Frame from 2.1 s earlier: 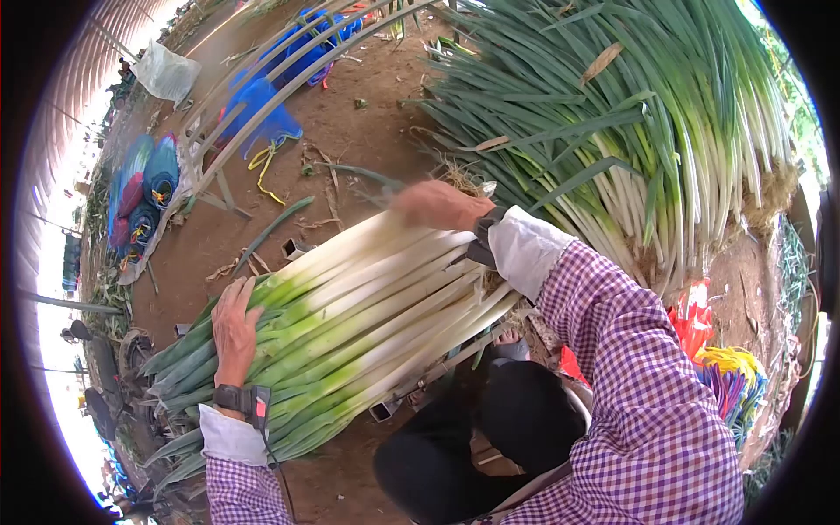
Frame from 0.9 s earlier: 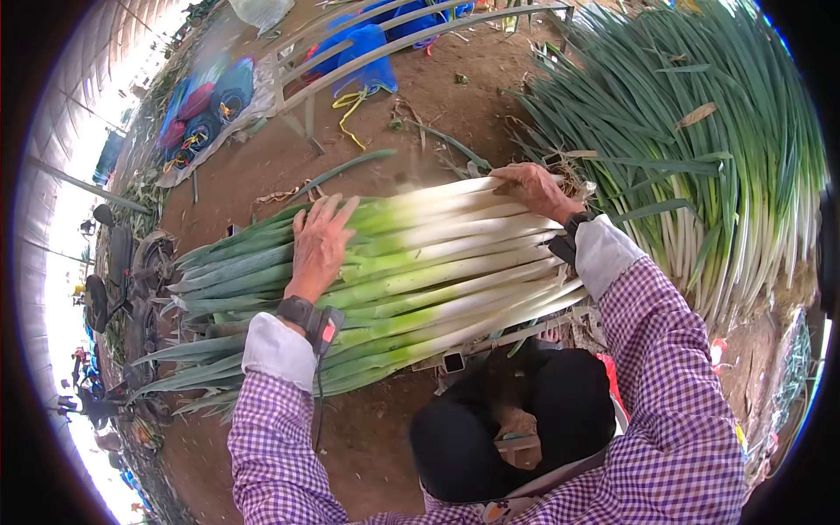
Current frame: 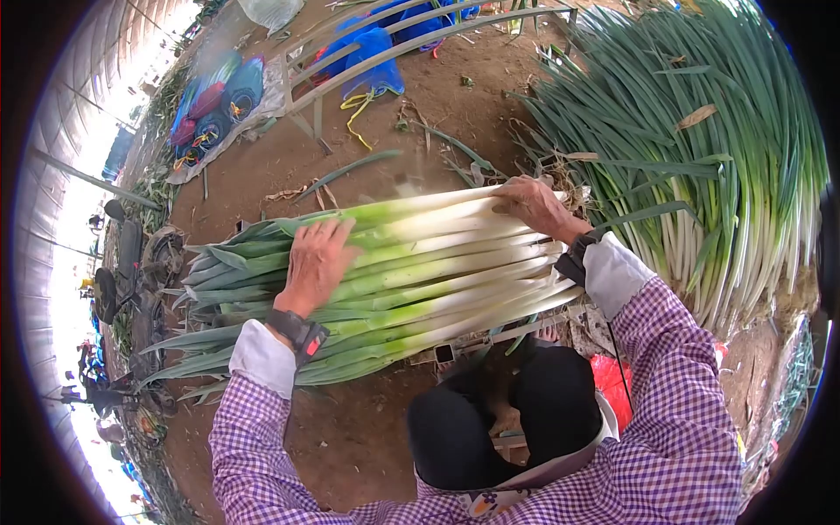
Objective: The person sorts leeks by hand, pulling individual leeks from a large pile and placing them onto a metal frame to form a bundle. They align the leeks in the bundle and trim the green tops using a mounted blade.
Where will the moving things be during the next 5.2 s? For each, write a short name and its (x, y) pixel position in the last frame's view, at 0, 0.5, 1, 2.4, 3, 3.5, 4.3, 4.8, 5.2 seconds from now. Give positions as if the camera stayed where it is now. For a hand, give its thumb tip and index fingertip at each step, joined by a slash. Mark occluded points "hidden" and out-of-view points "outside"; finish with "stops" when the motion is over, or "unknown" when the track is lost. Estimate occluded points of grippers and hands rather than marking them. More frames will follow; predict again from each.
long leek with white stalk: (383, 211) (386, 213) (388, 279) (405, 273) (405, 273) (405, 273) (405, 273) (405, 273) hidden
left hand: (357, 254)/(352, 223) (355, 239)/(351, 212) (338, 313)/(337, 270) (352, 273)/(344, 247) (354, 271)/(344, 247) (356, 271)/(345, 246) (227, 287)/(202, 268) (398, 295)/(371, 250) (395, 295)/(372, 253)
right hand: (499, 209)/(494, 195) (495, 203)/(496, 189) (519, 256)/(515, 243) (544, 204)/(538, 203) (536, 196)/(524, 194) (475, 224)/(471, 184) (474, 220)/(474, 184) (470, 221)/(471, 183) (528, 291)/(537, 250)

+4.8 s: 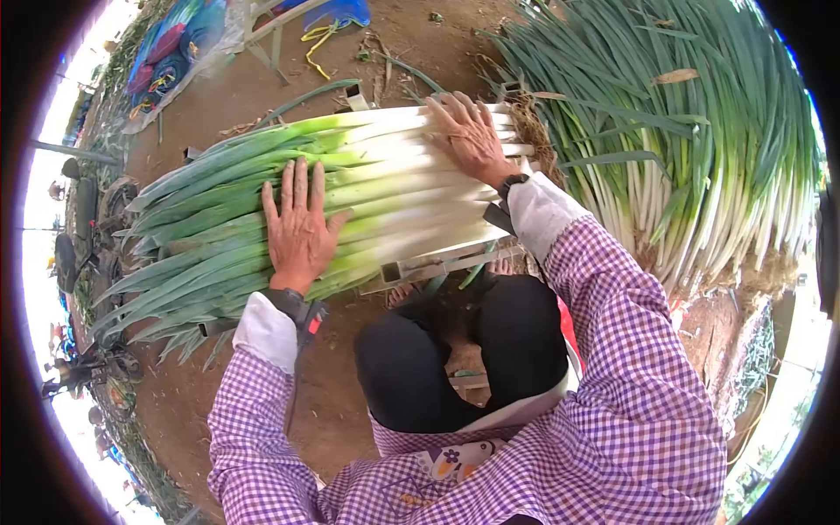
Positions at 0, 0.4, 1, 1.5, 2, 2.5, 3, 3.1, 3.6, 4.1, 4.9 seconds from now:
leek with curved white stalk: hidden hidden hidden hidden (581, 206) (581, 206) (569, 215) (562, 214) (571, 229) (691, 263) (324, 212)
left hand: (344, 212)/(316, 162) (341, 212)/(318, 166) (349, 237)/(327, 188) (348, 230)/(334, 184) (346, 227)/(336, 183) (348, 225)/(338, 180) (352, 226)/(339, 181) (350, 226)/(337, 180) (346, 228)/(337, 184) (349, 223)/(328, 183) (332, 327)/(305, 297)
right hand: (424, 137)/(429, 100) (484, 213)/(495, 170) (483, 223)/(493, 179) (484, 227)/(495, 181) (568, 284)/(575, 267) (594, 262)/(605, 240) (581, 272)/(590, 270) (573, 280)/(585, 274) (574, 306)/(572, 295) (685, 338)/(678, 331) (476, 216)/(445, 202)

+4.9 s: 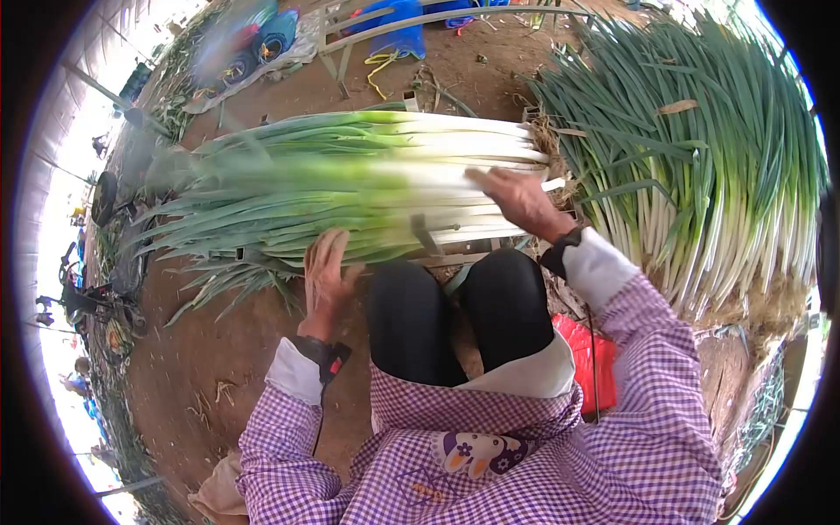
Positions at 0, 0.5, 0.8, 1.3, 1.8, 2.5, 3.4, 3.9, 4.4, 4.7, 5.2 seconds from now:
leek with curved white stalk: (374, 173) (391, 200) (390, 204) (376, 204) (395, 204) (418, 194) (412, 192) (398, 200) (407, 202) stops
left hand: (358, 266)/(344, 232) (362, 215)/(364, 179) (362, 223)/(359, 198) (306, 220)/(291, 195) (352, 222)/(355, 198) (375, 200)/(372, 188) (371, 203)/(372, 188) (380, 207)/(382, 196) (390, 216)/(390, 187) (399, 224)/(388, 179) (400, 221)/(389, 179)
right hand: (491, 189)/(468, 171) (497, 213)/(481, 191) (497, 211)/(486, 190) (496, 209)/(485, 193) (495, 213)/(487, 192) (501, 219)/(498, 184) (499, 218)/(496, 204) (503, 223)/(507, 179) (502, 219)/(502, 194) (499, 225)/(502, 196) (506, 222)/(509, 193)

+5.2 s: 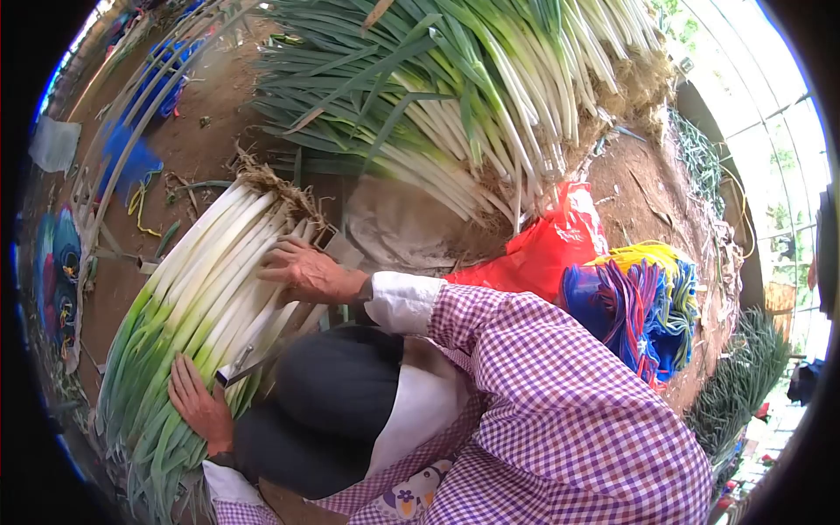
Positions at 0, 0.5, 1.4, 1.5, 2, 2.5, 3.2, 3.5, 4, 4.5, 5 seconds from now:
leek with broad green leaves: hidden hidden (373, 174) (364, 179) (354, 260) (70, 342) (188, 364) (193, 358) (194, 361) (194, 358) (186, 344)
small dry brown leaf scrap: hidden hidden hidden hidden (138, 424) (138, 424) (138, 424) (138, 424) (138, 424) (130, 440) hidden
left hand: (218, 378)/(182, 356) (216, 376)/(182, 355) (220, 379)/(181, 358) (220, 379)/(181, 359) (220, 382)/(180, 363) (219, 382)/(180, 364) (221, 380)/(183, 363) (220, 384)/(191, 370) (211, 403)/(187, 393) (129, 432)/(129, 437) (195, 514)/outside
right hand: (281, 299)/(257, 277) (482, 205)/(489, 194) (408, 236)/(406, 236) (403, 241)/(401, 242) (462, 371)/(435, 336) (293, 513)/(227, 420) (260, 314)/(241, 303) (268, 307)/(248, 298) (262, 312)/(248, 300) (260, 315)/(249, 302) (254, 299)/(245, 288)

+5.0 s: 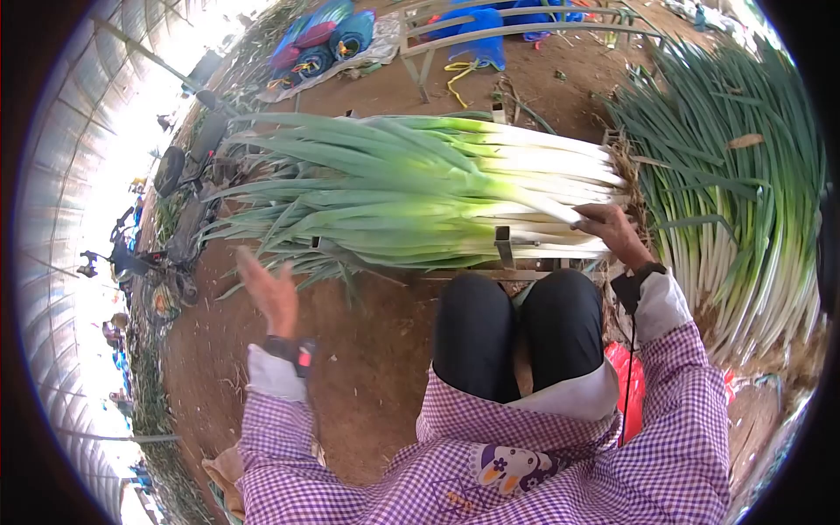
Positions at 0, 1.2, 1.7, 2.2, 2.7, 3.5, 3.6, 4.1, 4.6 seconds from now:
leek with broad green leaves: (486, 186) (473, 220) (477, 223) (471, 225) (471, 227) (474, 228) (477, 228) (485, 225) (488, 225)
left hand: (285, 265)/(243, 247) (350, 253)/(334, 231) (465, 235)/(468, 207) (461, 234)/(465, 213) (380, 198)/(365, 175) (359, 202)/(349, 194) (362, 202)/(349, 192) (466, 233)/(473, 212) (471, 234)/(472, 216)
right hand: (579, 224)/(573, 211) (569, 241)/(564, 226) (568, 240)/(564, 226) (561, 246)/(556, 224) (559, 245)/(554, 226) (561, 243)/(554, 226) (561, 245)/(554, 224) (558, 245)/(552, 223) (566, 245)/(558, 226)

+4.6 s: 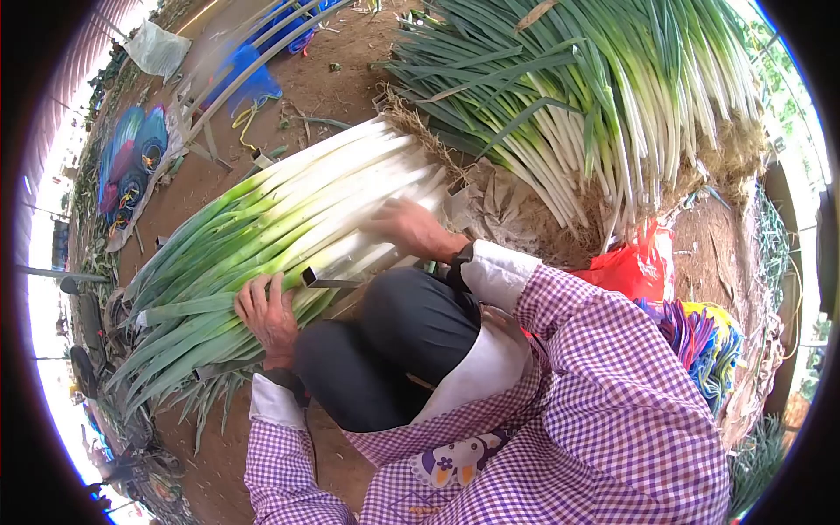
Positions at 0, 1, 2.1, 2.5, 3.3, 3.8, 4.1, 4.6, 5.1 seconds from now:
leek with dark leaves and roots: hidden hidden hidden (591, 154) (590, 181) (585, 238) (542, 256) (536, 255) (556, 272)
slender leek with forked leaves: hidden (620, 110) (616, 122) (610, 124) (630, 149) (661, 230) (655, 274) (651, 313) (598, 281)
left hand: (290, 292)/(278, 276) (286, 288)/(274, 272) (280, 289)/(269, 271) (283, 288)/(273, 272) (271, 248)/(254, 214) (586, 229)/(606, 239) (551, 242)/(561, 247) (543, 227)/(547, 236) (531, 221)/(540, 226)
right hand: (382, 239)/(362, 228) (366, 231)/(365, 206) (609, 179)/(617, 175) (596, 190)/(610, 188) (601, 215)/(596, 214) (606, 322)/(591, 311) (605, 340)/(596, 342) (610, 345)/(597, 344) (602, 367)/(597, 360)

